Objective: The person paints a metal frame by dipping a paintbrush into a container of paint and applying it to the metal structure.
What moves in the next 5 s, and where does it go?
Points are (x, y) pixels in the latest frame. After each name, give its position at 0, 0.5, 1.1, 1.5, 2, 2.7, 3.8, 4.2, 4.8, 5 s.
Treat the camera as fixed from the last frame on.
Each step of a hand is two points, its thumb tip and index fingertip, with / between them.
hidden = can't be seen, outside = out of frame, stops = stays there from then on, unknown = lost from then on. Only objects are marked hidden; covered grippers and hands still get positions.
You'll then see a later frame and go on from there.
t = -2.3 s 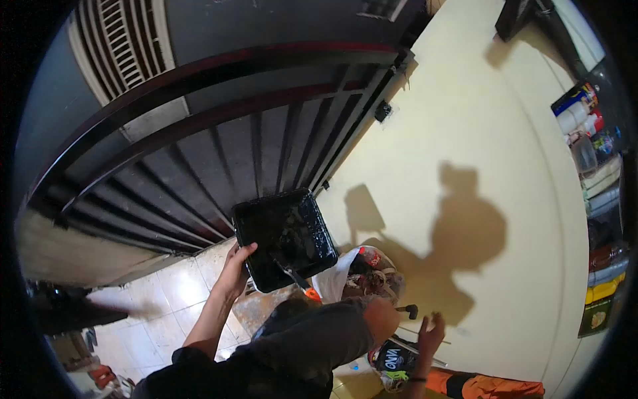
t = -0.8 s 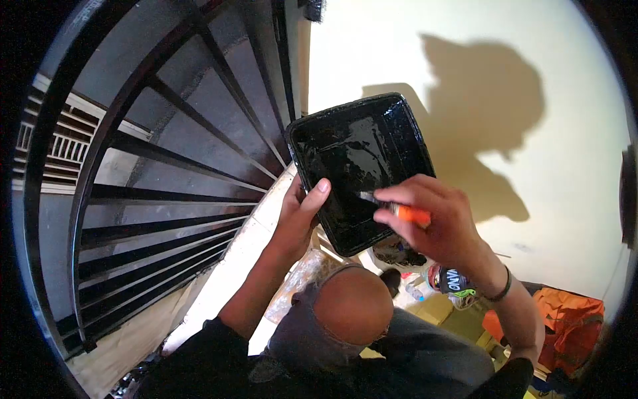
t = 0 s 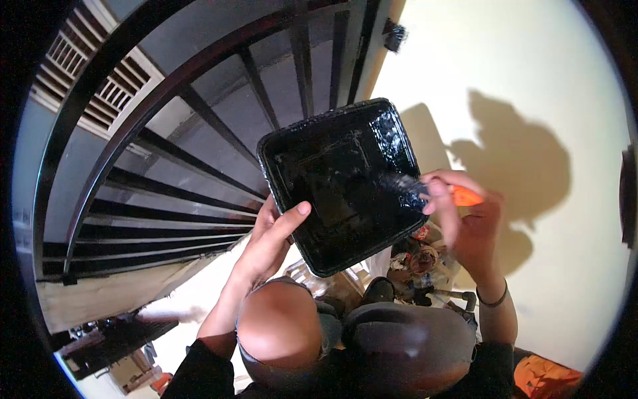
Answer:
black square paint tray: (342, 186) (316, 191) (341, 188) (344, 190) (340, 188) (326, 190) (324, 198) (319, 196) (317, 197) (313, 199)
paintbrush with orange handle: (427, 189) (406, 202) (418, 226) (427, 199) (483, 67) (395, 178) (377, 178) (382, 171) (433, 35) (412, 23)
left hand: (305, 206)/(305, 186) (277, 216)/(280, 196) (306, 203)/(309, 188) (304, 203)/(308, 191) (298, 205)/(302, 193) (287, 205)/(295, 191) (281, 209)/(292, 193) (276, 208)/(289, 189) (266, 218)/(277, 200) (261, 221)/(269, 204)
right hand: (437, 181)/(431, 178) (416, 198)/(412, 190) (438, 217)/(428, 214) (471, 184)/(450, 193) (537, 88)/(508, 78) (398, 186)/(400, 173) (377, 194)/(373, 173) (383, 178)/(387, 163) (446, 36)/(443, 33) (418, 24)/(419, 21)

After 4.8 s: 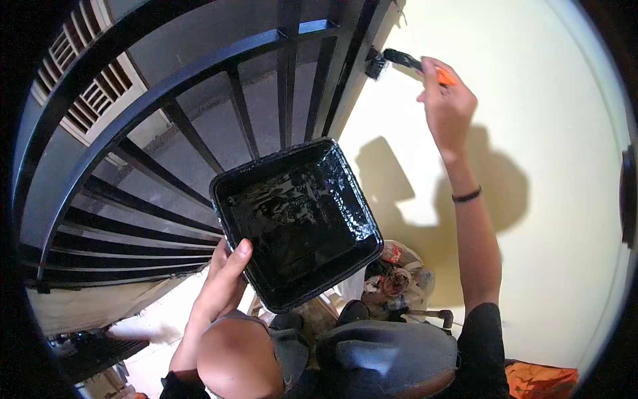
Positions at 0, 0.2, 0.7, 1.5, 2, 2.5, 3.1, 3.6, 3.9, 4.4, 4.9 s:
black square paint tray: (295, 222) (291, 224) (295, 226) (296, 229) (295, 231) (297, 232) (296, 232) (301, 230) (300, 233) (302, 232) (284, 236)
paintbrush with orange handle: (417, 65) (397, 52) (393, 57) (387, 62) (390, 61) (393, 55) (395, 63) (399, 65) (403, 65) (399, 75) (401, 86)
left hand: (245, 243)/(253, 225) (240, 245)/(246, 228) (246, 246)/(252, 229) (247, 248)/(255, 229) (246, 252)/(255, 232) (248, 254)/(254, 234) (247, 251)/(255, 232) (248, 254)/(257, 235) (242, 256)/(246, 237) (245, 258)/(251, 232) (228, 260)/(226, 240)
right hand: (429, 66)/(426, 63) (403, 53)/(403, 50) (395, 60)/(394, 57) (393, 68)/(392, 61) (394, 64)/(393, 59) (398, 57)/(395, 52) (398, 63)/(398, 58) (410, 71)/(407, 66) (410, 64)/(407, 65) (405, 76)/(403, 75) (415, 91)/(405, 88)

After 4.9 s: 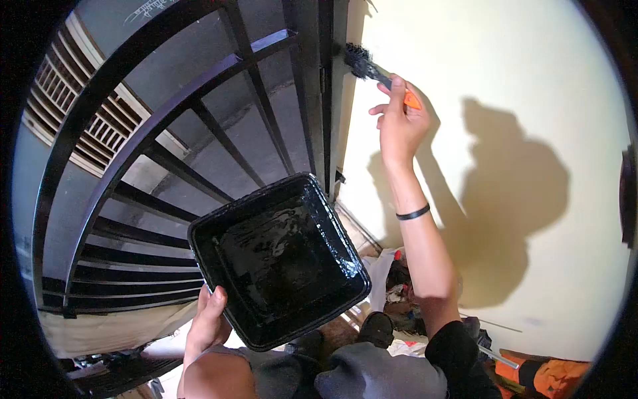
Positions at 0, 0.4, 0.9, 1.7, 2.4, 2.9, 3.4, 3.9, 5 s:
black square paint tray: (279, 260) (277, 262) (273, 263) (274, 265) (275, 267) (276, 268) (275, 269) (268, 273) (189, 229)
paintbrush with orange handle: (383, 79) (376, 76) (389, 75) (375, 62) (372, 58) (368, 57) (383, 62) (381, 64) (552, 191)
right hand: (397, 81)/(389, 80) (389, 78)/(381, 76) (401, 74)/(395, 72) (382, 60)/(381, 59) (379, 54)/(379, 55) (373, 51)/(372, 52) (394, 58)/(392, 59) (387, 71)/(391, 64) (592, 217)/(575, 204)

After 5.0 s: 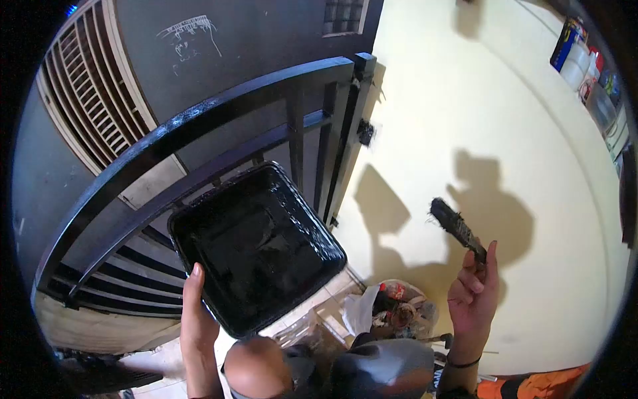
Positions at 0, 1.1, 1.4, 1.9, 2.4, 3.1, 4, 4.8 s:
black square paint tray: (256, 248) (297, 252) (255, 220) hidden hidden hidden hidden hidden
paintbrush with orange handle: (465, 235) (359, 217) hidden hidden hidden hidden hidden hidden
left hand: (189, 265)/(212, 251) (246, 272)/(261, 259) (186, 286)/(221, 274) unknown
right hand: (498, 248)/(480, 241) (435, 187)/(382, 209) unknown

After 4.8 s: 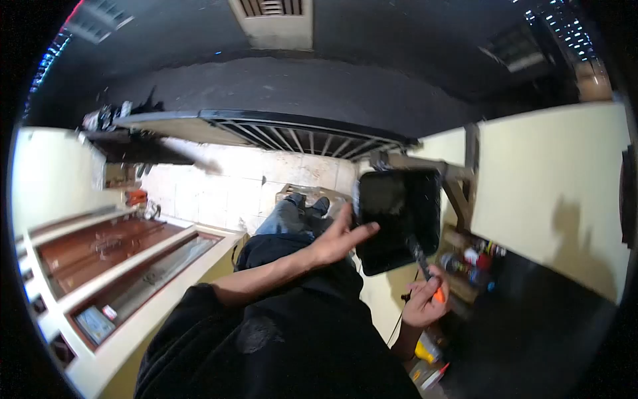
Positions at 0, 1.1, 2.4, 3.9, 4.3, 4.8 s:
black square paint tray: (399, 217) (401, 229) (403, 203) (336, 170) (333, 170) (328, 171)
paintbrush with orange handle: (425, 267) (427, 296) (491, 255) (493, 180) (490, 171) (494, 134)
left hand: (375, 227)/(368, 203) (383, 241)/(377, 213) (375, 212)/(369, 192) (285, 191)/(294, 180) (268, 183)/(293, 181) (263, 190)/(289, 186)
right hand: (436, 279)/(430, 268) (436, 310)/(436, 294) (504, 279)/(496, 264) (498, 180)/(499, 184) (495, 169)/(496, 171) (499, 131)/(498, 137)

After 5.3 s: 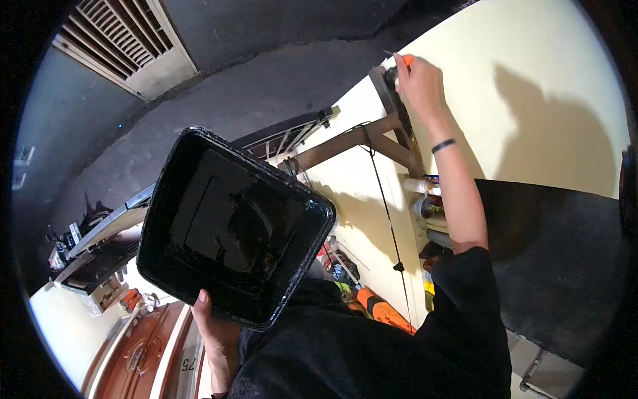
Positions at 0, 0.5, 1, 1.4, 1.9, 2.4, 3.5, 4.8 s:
black square paint tray: (235, 227) (230, 231) (227, 230) (227, 228) (228, 228) (221, 236) (224, 232) (242, 221)
paintbrush with orange handle: (398, 67) (398, 65) (392, 77) (398, 79) (411, 101) (412, 92) (398, 80) (438, 166)
left hand: (196, 292)/(213, 262) (191, 293)/(211, 268) (188, 295)/(203, 267) (186, 291)/(206, 261) (185, 289)/(205, 261) (183, 298)/(200, 269) (183, 299)/(197, 271) (198, 283)/(214, 251)
right hand: (397, 57)/(402, 73) (401, 61)/(401, 66) (396, 76)/(397, 78) (397, 68)/(406, 80) (413, 90)/(417, 102) (415, 85)/(417, 89) (402, 72)/(404, 77) (444, 159)/(443, 156)

